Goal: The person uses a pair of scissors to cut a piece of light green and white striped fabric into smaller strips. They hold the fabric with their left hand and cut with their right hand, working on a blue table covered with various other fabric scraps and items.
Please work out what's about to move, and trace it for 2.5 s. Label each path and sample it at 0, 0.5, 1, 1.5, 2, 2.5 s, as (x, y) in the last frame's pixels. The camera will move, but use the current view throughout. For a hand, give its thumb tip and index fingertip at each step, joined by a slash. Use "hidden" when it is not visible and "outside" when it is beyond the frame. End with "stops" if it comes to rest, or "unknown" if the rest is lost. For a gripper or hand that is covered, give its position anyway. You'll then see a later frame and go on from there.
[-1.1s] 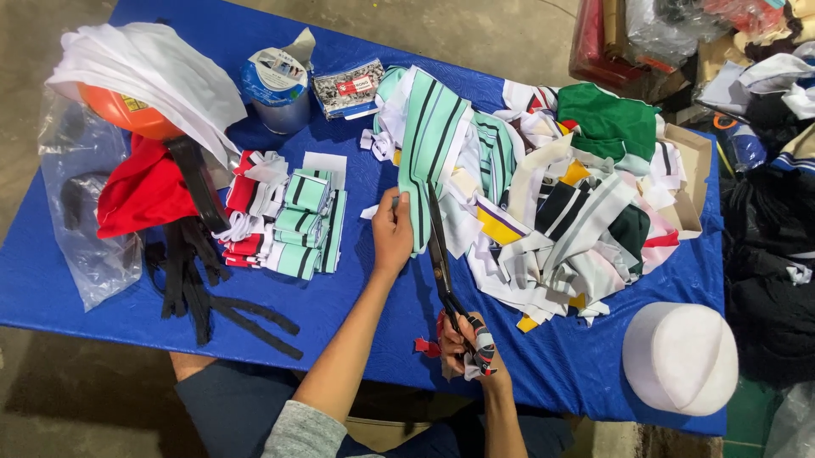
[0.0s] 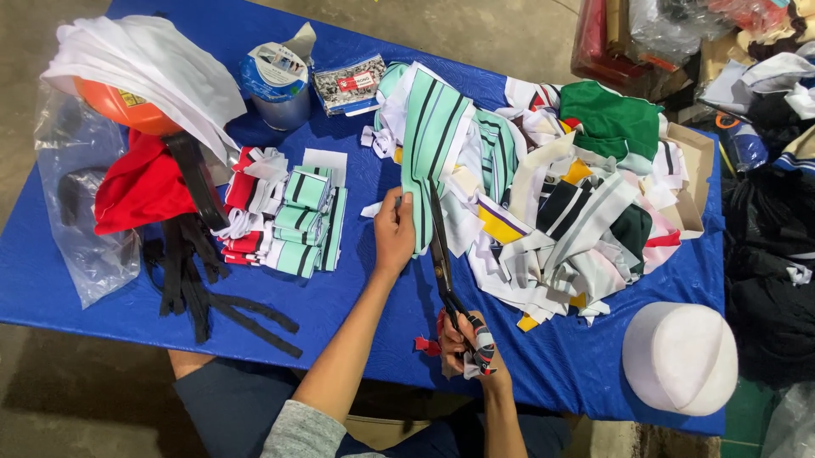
large black scissors with cloth-wrapped handles: (447, 286) (445, 287) (447, 287) (487, 306) (538, 294) (487, 215)
small light green striped fabric piece: hidden hidden hidden hidden (384, 225) (364, 218)
left hand: (407, 196)/(417, 194) (404, 196)/(415, 195) (403, 194)/(413, 196) (380, 188)/(381, 168) (471, 289)/(469, 265) (403, 263)/(380, 233)
right hand: (456, 318)/(456, 342) (453, 318)/(455, 344) (459, 316)/(456, 341) (507, 345)/(490, 354) (551, 342)/(532, 360) (475, 232)/(457, 242)

